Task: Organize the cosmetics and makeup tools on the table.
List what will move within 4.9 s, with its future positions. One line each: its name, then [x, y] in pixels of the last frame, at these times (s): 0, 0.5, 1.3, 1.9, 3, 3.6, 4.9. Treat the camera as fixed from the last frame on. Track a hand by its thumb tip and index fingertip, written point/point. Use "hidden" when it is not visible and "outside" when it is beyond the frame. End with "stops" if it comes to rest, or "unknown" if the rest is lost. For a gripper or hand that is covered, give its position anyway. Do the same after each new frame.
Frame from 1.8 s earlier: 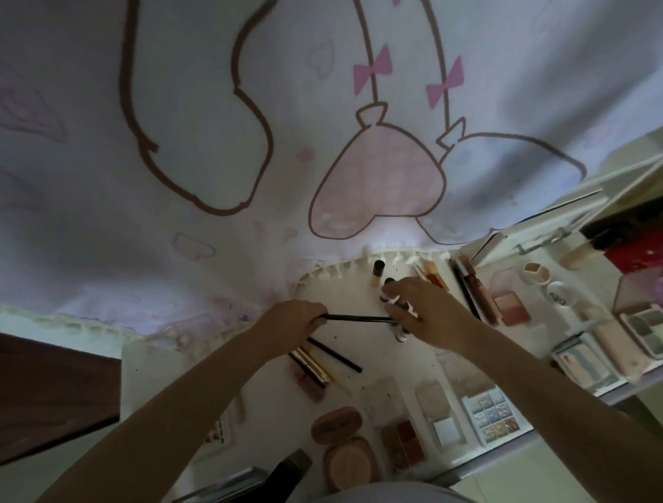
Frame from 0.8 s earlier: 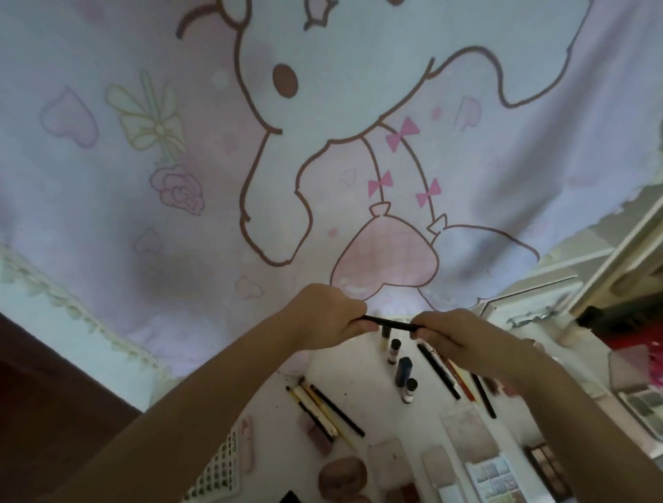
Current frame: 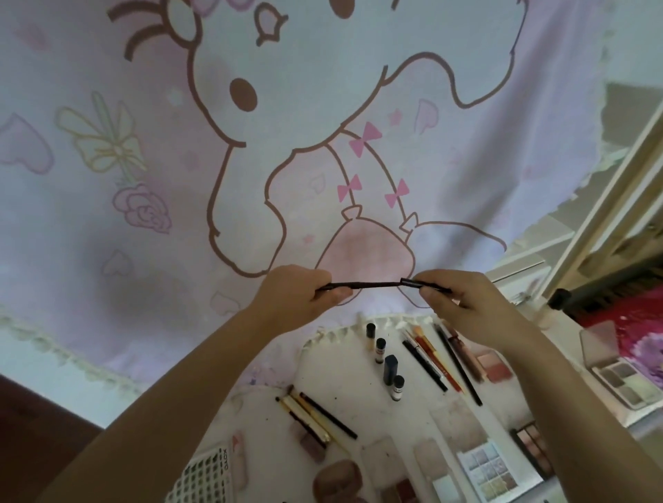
black eyeliner pen: [365, 284] [361, 295] [414, 349] [430, 373] [421, 358] stops
black eyeliner pen: [328, 415] [328, 415] [328, 415] [330, 415] [349, 357] [391, 331] [398, 303]
left hand: [347, 283]/[315, 297] [340, 294]/[310, 309] [384, 392]/[379, 375] [301, 400]/[302, 396] [337, 354]/[333, 354] [390, 320]/[358, 314] [372, 289]/[348, 295]
right hand: [418, 285]/[403, 291] [403, 292]/[397, 298] [413, 336]/[410, 350] [397, 350]/[407, 350] [364, 373]/[364, 367] [403, 344]/[411, 346] [437, 319]/[451, 333]

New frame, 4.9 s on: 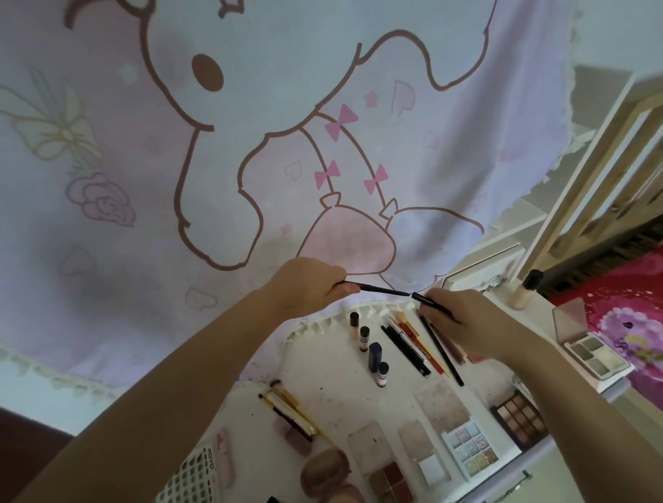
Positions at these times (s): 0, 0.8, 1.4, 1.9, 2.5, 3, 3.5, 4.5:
black eyeliner pen: [379, 289] [391, 307] [393, 300] [377, 309] stops
yellow-handled makeup brush: [300, 413] [300, 413] [300, 413] [303, 396] [324, 369] [383, 298] [380, 335] [374, 322]
gold mascara tube: [291, 414] [291, 414] [291, 414] [291, 414] [291, 414] [291, 414] [295, 420] [331, 310]
left hand: [354, 278]/[330, 284] [377, 337]/[374, 347] [337, 373]/[332, 377] [280, 384]/[283, 382] [308, 372]/[305, 379] [312, 349]/[308, 336] [276, 405]/[281, 397] [325, 323]/[311, 334]
right hand: [419, 304]/[433, 317] [401, 310]/[394, 314] [400, 304]/[401, 317] [383, 340]/[390, 338] [397, 326]/[400, 328] [409, 316]/[412, 331] [401, 349]/[404, 348] [349, 280]/[362, 306]

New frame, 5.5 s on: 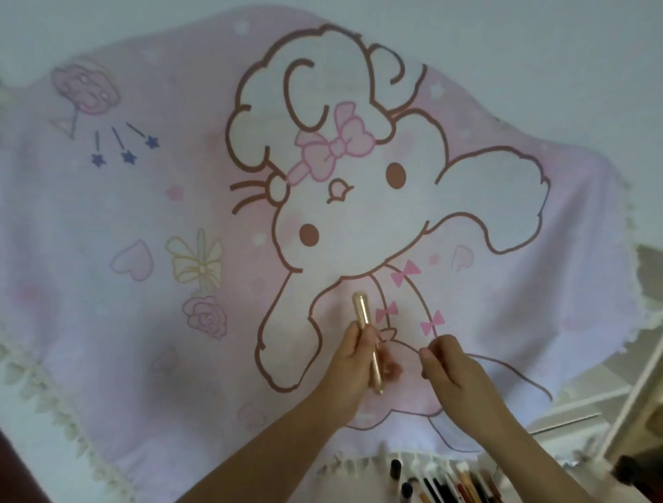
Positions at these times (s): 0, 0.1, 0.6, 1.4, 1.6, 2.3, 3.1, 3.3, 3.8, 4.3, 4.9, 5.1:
gold mascara tube: [368, 340] [390, 334] [386, 370] [386, 353] [383, 354] [384, 346] [380, 338] [385, 338] [390, 358] [376, 392] outside outside
left hand: [375, 323]/[388, 336] [388, 332]/[395, 351] [386, 386]/[358, 389] [379, 345]/[368, 347] [370, 356]/[352, 362] [370, 346]/[351, 352] [368, 342]/[350, 351] [371, 340]/[351, 348] [381, 351]/[368, 350] [380, 396]/[389, 405] outside outside
right hand: [414, 346]/[422, 360] [410, 327]/[403, 316] [400, 332]/[415, 371] [398, 345]/[398, 348] [392, 338]/[401, 361] [398, 322]/[402, 345] [400, 329]/[396, 332] [397, 322]/[391, 318] [416, 360]/[414, 362] [424, 416]/[413, 406] outside outside

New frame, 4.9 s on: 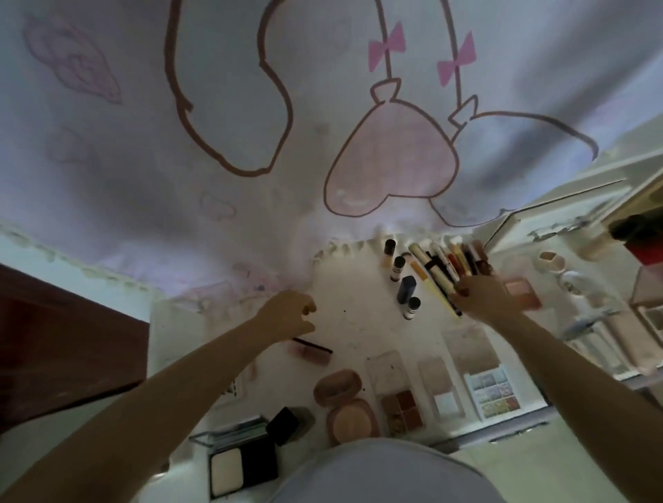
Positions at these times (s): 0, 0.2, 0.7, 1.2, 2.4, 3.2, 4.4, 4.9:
dusky pink lip gloss: [312, 355] [312, 354] [309, 332] [343, 323] [329, 258] [329, 255] [363, 259] [370, 256]
left hand: [316, 324]/[315, 305] [292, 351]/[298, 335] [316, 313]/[316, 325] [339, 326]/[340, 315] [327, 254]/[322, 239] [338, 258]/[312, 282] [369, 264]/[369, 268] [357, 280]/[352, 264]
right hand: [449, 291]/[460, 306] [431, 305]/[444, 317] [430, 268]/[428, 275] [338, 267]/[350, 304] [332, 215]/[348, 261] [342, 230]/[338, 245] [431, 301]/[431, 281] [436, 306]/[434, 286]

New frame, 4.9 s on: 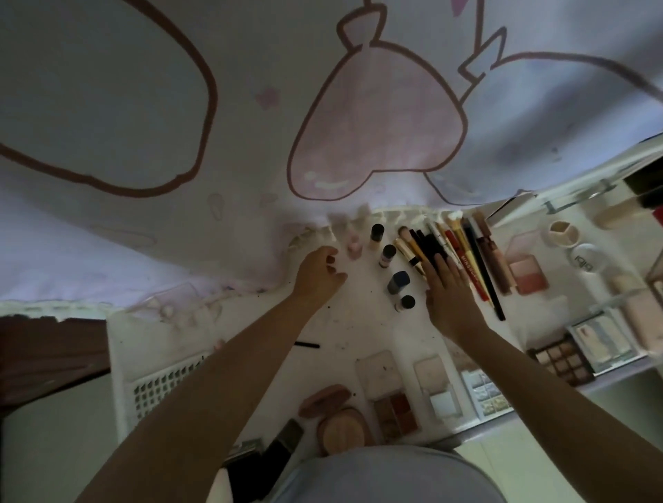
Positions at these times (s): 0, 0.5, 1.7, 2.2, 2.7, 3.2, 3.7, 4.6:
thin black brush with gold ferrule: [305, 344] [297, 342] [422, 299] [429, 315] stops
light pink lash glue tube: [222, 363] [222, 363] hidden [351, 312] [354, 312] [289, 286] [338, 305] hidden
left hand: [341, 270]/[334, 250] [270, 350]/[281, 329] [234, 342]/[225, 332] [367, 325]/[334, 301] [347, 321]/[342, 319] [287, 289]/[277, 322] [331, 316]/[348, 301] [356, 271]/[353, 226]
right hand: [432, 294]/[429, 269] [437, 279]/[431, 263] [447, 280]/[449, 278] [346, 300]/[361, 331] [385, 290]/[381, 323] [439, 224]/[421, 253] [364, 284]/[356, 309] [430, 304]/[426, 271]

